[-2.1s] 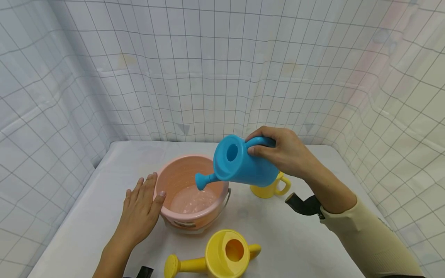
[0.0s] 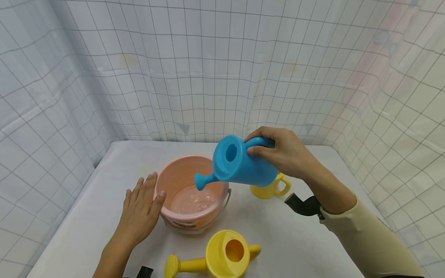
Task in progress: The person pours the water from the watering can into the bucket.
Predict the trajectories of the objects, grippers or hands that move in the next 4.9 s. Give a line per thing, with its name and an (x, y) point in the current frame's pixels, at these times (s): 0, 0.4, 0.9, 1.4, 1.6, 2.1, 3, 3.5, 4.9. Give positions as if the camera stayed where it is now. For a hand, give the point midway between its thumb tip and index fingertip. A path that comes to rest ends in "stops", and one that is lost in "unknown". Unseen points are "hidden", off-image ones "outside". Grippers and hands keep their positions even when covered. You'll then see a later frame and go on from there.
blue watering can: (243, 162) (245, 162) (246, 162) (250, 161) (250, 161) (250, 161) (254, 161) (259, 162) (274, 172)
right hand: (240, 147) (243, 147) (246, 148) (250, 147) (251, 147) (254, 147) (264, 148) (271, 150) (292, 165)

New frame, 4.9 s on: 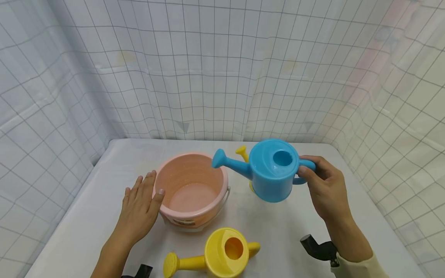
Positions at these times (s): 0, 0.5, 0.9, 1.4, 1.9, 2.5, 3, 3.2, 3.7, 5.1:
blue watering can: (273, 170) (276, 175) (277, 179) (278, 183) (281, 187) (284, 191) (284, 195) (284, 196) (283, 200) (278, 206)
right hand: (291, 164) (293, 170) (294, 176) (295, 181) (298, 185) (301, 191) (300, 195) (299, 197) (297, 200) (290, 205)

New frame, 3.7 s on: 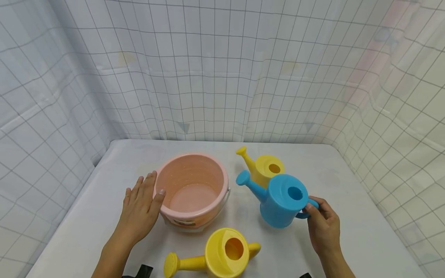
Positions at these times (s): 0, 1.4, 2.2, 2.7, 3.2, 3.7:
blue watering can: (283, 200) (278, 207) (275, 210) stops
right hand: (297, 201) (290, 205) (286, 207) (286, 209) stops

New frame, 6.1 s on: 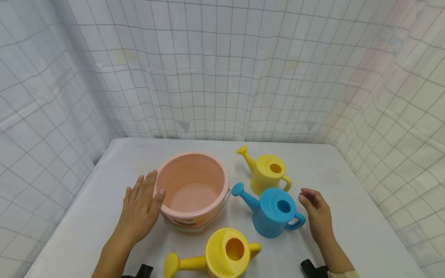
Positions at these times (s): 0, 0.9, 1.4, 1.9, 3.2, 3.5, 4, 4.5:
right hand: (293, 192) (287, 183) (285, 182) (281, 181) (275, 179) stops

